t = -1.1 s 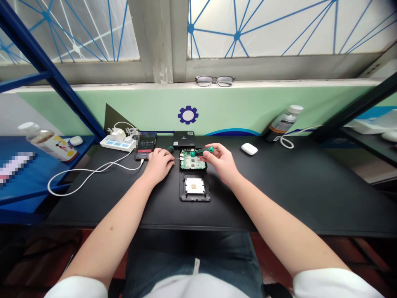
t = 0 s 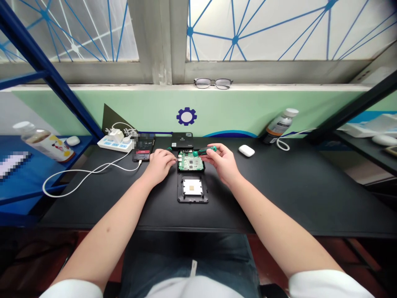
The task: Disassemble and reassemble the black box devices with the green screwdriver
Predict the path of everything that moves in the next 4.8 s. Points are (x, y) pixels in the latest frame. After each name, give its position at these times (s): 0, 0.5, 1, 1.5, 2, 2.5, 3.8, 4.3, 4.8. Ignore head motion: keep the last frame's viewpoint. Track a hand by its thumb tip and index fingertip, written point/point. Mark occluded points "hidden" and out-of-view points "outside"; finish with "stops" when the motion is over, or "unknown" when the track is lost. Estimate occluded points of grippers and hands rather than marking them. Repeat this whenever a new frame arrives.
green and black screwdriver: (203, 152) (205, 151) (205, 152) (204, 154) (193, 160) (197, 157) (194, 161) (188, 162) (195, 160)
left hand: (173, 160)/(177, 162) (174, 161)/(177, 163) (178, 166)/(181, 169) (180, 168)/(181, 172) (186, 178)/(186, 183) (187, 177)/(184, 179) (177, 171)/(180, 174) (164, 164)/(170, 165) (168, 165)/(173, 167)
right hand: (207, 149)/(209, 147) (208, 148)/(210, 146) (209, 154)/(209, 141) (207, 156)/(206, 143) (199, 166)/(191, 149) (202, 163)/(202, 145) (193, 162)/(192, 149) (193, 163)/(188, 157) (188, 159)/(201, 154)

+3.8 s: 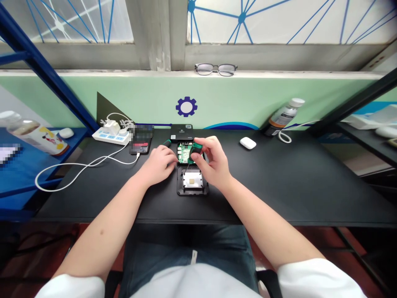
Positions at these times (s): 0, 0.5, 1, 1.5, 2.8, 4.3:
left hand: (176, 164)/(180, 167) (162, 157)/(169, 158) (167, 158)/(172, 160) (167, 159)/(170, 161) (169, 160)/(171, 159) (171, 158)/(172, 161)
right hand: (193, 155)/(193, 141) (193, 156)/(188, 149) (188, 152)/(201, 146) (200, 150)/(190, 141) (196, 152)/(194, 142) (194, 157)/(188, 145)

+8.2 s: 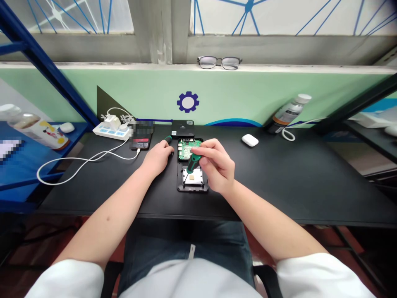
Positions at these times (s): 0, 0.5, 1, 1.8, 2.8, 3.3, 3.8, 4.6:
green and black screwdriver: (193, 163) (194, 161) (190, 162) (189, 164) (193, 163) (206, 146) (215, 138) (213, 137)
left hand: (169, 152)/(173, 155) (169, 153)/(172, 157) (170, 154)/(175, 154) (168, 148)/(170, 150) (178, 158)/(182, 151) (185, 160)/(185, 151) (188, 164)/(188, 159) (195, 166)/(195, 157)
right hand: (203, 159)/(192, 153) (191, 168)/(196, 159) (198, 160)/(190, 150) (195, 163)/(187, 154) (186, 170)/(186, 159) (198, 153)/(216, 134) (207, 144)/(226, 125) (209, 144)/(224, 120)

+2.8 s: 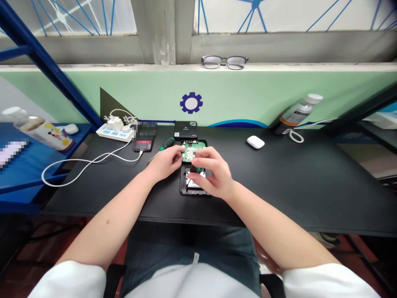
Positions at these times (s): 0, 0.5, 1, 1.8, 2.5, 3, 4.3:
green and black screwdriver: (197, 169) (211, 151) (220, 141) (218, 140) (218, 149) (215, 152) (223, 157)
left hand: (181, 161)/(185, 154) (188, 164)/(188, 154) (191, 168)/(191, 163) (198, 170)/(199, 160) (199, 184)/(203, 175) (200, 189)/(200, 181) (187, 167)/(188, 164)
right hand: (190, 176)/(190, 165) (202, 158)/(221, 139) (212, 148)/(232, 129) (214, 148)/(229, 123) (213, 156)/(219, 134) (209, 158)/(213, 139) (211, 162)/(228, 154)

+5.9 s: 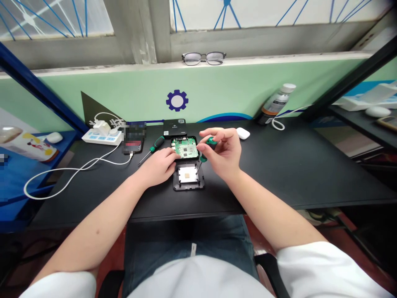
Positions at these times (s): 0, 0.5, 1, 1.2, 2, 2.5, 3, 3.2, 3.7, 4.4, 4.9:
green and black screwdriver: (207, 151) (204, 153) (208, 153) (204, 154) (202, 156) (202, 154) (214, 137) (221, 134) (211, 139) (219, 143) (219, 143)
black device cover with metal plate: (189, 176) (189, 176) (189, 176) (189, 176) (190, 175) (190, 176) (191, 177) (182, 163) (163, 146) (158, 138) (183, 155)
black device base with green circuit board: (185, 148) (185, 148) (185, 148) (185, 148) (185, 148) (185, 148) (185, 148) (185, 148) (185, 148) (184, 157) (183, 161)
left hand: (174, 162)/(181, 159) (174, 162)/(180, 159) (177, 164)/(182, 161) (185, 171)/(187, 169) (189, 182)/(191, 172) (188, 183)/(185, 178) (188, 184)/(184, 178) (184, 168)/(178, 162) (160, 151)/(156, 132) (159, 147)/(144, 131) (184, 167)/(171, 135)
right hand: (200, 147)/(214, 144) (213, 143)/(203, 142) (196, 155)/(212, 150) (213, 149)/(206, 146) (210, 150)/(207, 148) (209, 151)/(207, 148) (211, 132)/(221, 123) (213, 132)/(219, 127) (209, 139)/(208, 133) (187, 157)/(192, 165) (182, 174)/(176, 142)

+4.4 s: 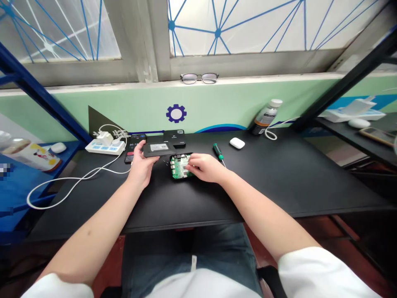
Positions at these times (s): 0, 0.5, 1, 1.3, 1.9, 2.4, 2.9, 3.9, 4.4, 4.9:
black device cover with metal plate: (158, 148) (182, 164) (183, 164) stops
black device base with green circuit board: (183, 166) (182, 170) (183, 169) (182, 171) (183, 174) (184, 174) (184, 175) stops
left hand: (160, 157)/(145, 141) (183, 176)/(171, 146) (174, 181)/(170, 148) (173, 181)/(171, 149) (175, 181)/(173, 153) (174, 182)/(173, 154) (174, 183)/(176, 159) (174, 179)/(175, 162) (174, 176)/(175, 163) (163, 161)/(168, 162)
right hand: (186, 166)/(191, 174) (182, 183)/(175, 152) (185, 181)/(176, 157) (184, 181)/(176, 157) (184, 182)/(177, 159) (182, 182)/(176, 158) (182, 183)/(176, 159) (180, 177)/(176, 157) (180, 177)/(176, 157) (179, 177)/(178, 155)

